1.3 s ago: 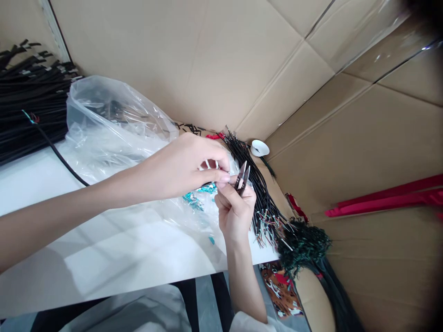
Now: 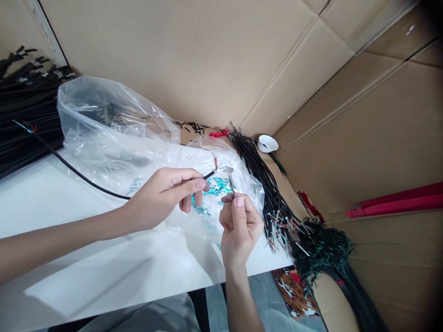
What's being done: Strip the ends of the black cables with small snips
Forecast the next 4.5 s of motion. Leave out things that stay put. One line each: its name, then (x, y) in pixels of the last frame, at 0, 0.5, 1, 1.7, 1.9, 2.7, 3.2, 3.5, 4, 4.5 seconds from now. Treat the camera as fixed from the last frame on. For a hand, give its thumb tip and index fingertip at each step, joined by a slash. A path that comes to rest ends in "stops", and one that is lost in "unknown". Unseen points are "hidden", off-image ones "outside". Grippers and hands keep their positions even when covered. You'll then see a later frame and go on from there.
small black snips: (232, 188) (225, 187) (221, 187) (220, 186) (221, 185) (245, 185) (242, 175) (268, 173) (240, 175) (242, 175)
black cable: (107, 192) (108, 193) (103, 195) (101, 196) (102, 197) (100, 199) (95, 203) (83, 207) (78, 207) (75, 205)
left hand: (207, 182)/(202, 201) (209, 183)/(201, 203) (209, 183)/(202, 203) (206, 183)/(200, 204) (206, 183)/(199, 204) (207, 186)/(199, 209) (206, 185)/(202, 208) (202, 189)/(199, 212) (202, 184)/(201, 203) (200, 181)/(199, 200)
right hand: (239, 197)/(224, 205) (231, 192)/(215, 201) (230, 192)/(217, 212) (229, 192)/(214, 209) (227, 193)/(213, 209) (233, 183)/(228, 188) (223, 172)/(223, 184) (245, 167)/(243, 175) (234, 177)/(235, 180) (233, 172)/(230, 181)

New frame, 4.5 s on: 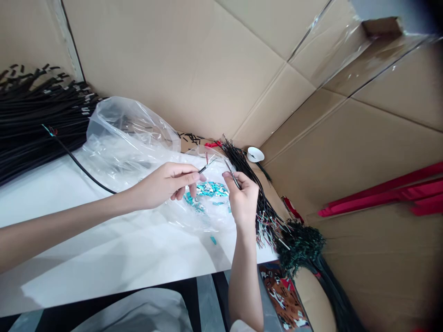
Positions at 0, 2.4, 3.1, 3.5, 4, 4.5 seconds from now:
right hand: (225, 172)/(223, 181) outside outside outside outside outside

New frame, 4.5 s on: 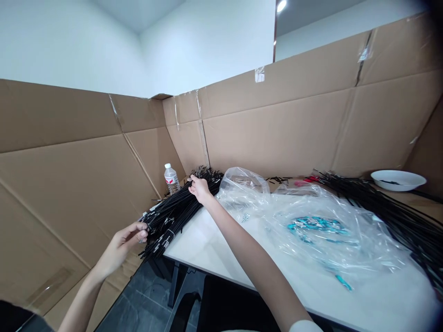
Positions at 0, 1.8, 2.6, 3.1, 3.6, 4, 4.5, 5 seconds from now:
small black snips: hidden (313, 227) (254, 195) (260, 178) (267, 177) stops
black cable: hidden (204, 237) (207, 239) (235, 227) (252, 218) stops
left hand: (148, 231)/(148, 234) (238, 162)/(234, 165) (234, 190)/(232, 195) (249, 178)/(247, 183) (250, 180)/(250, 184) (251, 178)/(249, 186) (249, 176)/(247, 183) (248, 175)/(245, 182)
right hand: (188, 174)/(187, 176) (303, 223)/(302, 233) (246, 196)/(248, 204) (248, 177)/(247, 182) (251, 178)/(253, 183) stops

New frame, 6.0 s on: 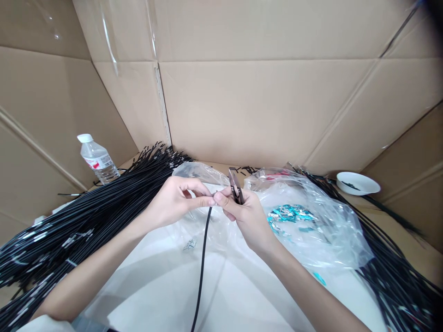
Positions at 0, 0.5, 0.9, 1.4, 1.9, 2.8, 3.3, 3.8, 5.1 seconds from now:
small black snips: (236, 187) (231, 192) (238, 184) (233, 187) (233, 187) (247, 189) (252, 174) (224, 243) (208, 212)
black cable: (200, 286) (199, 287) (201, 289) (205, 291) (206, 292) (213, 301) outside outside (33, 168)
left hand: (221, 203)/(213, 203) (211, 192)/(208, 195) (210, 190)/(205, 195) (206, 189)/(210, 183) (206, 192)/(211, 195) (212, 200)/(210, 188) (200, 214)/(203, 216) (145, 179)/(144, 185) (167, 195)/(159, 205)
right hand: (210, 194)/(218, 206) (211, 195)/(228, 210) (215, 195)/(224, 206) (214, 194)/(221, 202) (216, 195)/(222, 203) (226, 186)/(229, 196) (231, 172)/(231, 181) (227, 230)/(209, 244) (209, 211)/(217, 231)

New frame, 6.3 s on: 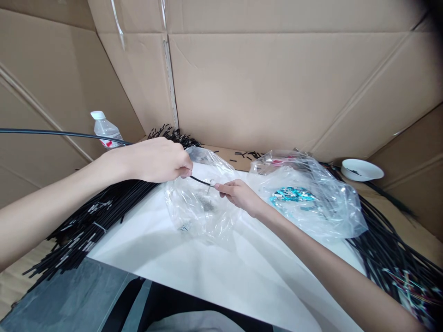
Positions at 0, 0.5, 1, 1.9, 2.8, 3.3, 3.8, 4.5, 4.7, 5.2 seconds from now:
small black snips: (215, 186) (205, 186) (204, 185) (203, 187) (202, 191) (206, 183) (203, 187) (202, 191) (202, 185) (213, 188)
black cable: (62, 134) (54, 134) (53, 148) (55, 156) (54, 159) (46, 159) (51, 159) (54, 158) (54, 155) (51, 148)
left hand: (181, 168)/(177, 178) (178, 170)/(168, 179) (175, 171)/(167, 180) (173, 175)/(167, 184) (173, 177)/(165, 186) (170, 176)/(163, 185) (171, 177)/(165, 185) (169, 177)/(165, 185) (168, 176)/(165, 184) (169, 174)/(161, 184)
right hand: (211, 183)/(224, 198) (203, 186)/(214, 194) (201, 184)/(210, 192) (200, 188)/(209, 195) (202, 189)/(212, 199) (207, 184)/(217, 196) (202, 186)/(212, 198) (201, 188)/(209, 199) (202, 184)/(210, 197) (209, 188)/(219, 198)

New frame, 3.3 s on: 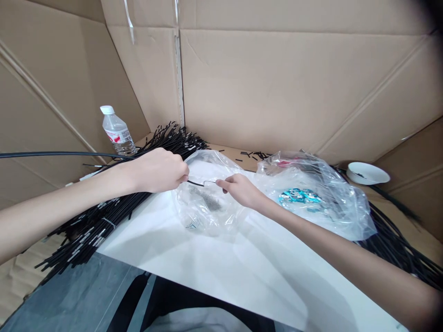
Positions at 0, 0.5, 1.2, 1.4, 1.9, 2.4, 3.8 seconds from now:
small black snips: (216, 182) (213, 186) (211, 190) (211, 183) (223, 187) (222, 188) (245, 174)
black cable: (62, 153) (68, 153) (70, 152) (70, 149) (68, 142) (69, 139) (102, 196)
left hand: (181, 174)/(173, 183) (183, 174)/(176, 183) (180, 174)/(176, 183) (179, 173)/(175, 181) (180, 172)/(172, 182) (186, 174)/(178, 184) (178, 198)/(184, 194)
right hand: (216, 183)/(227, 196) (211, 185)/(222, 197) (210, 187)/(218, 198) (211, 183)/(220, 196) (219, 187)/(228, 197) (218, 187)/(231, 198) (228, 176)/(233, 182)

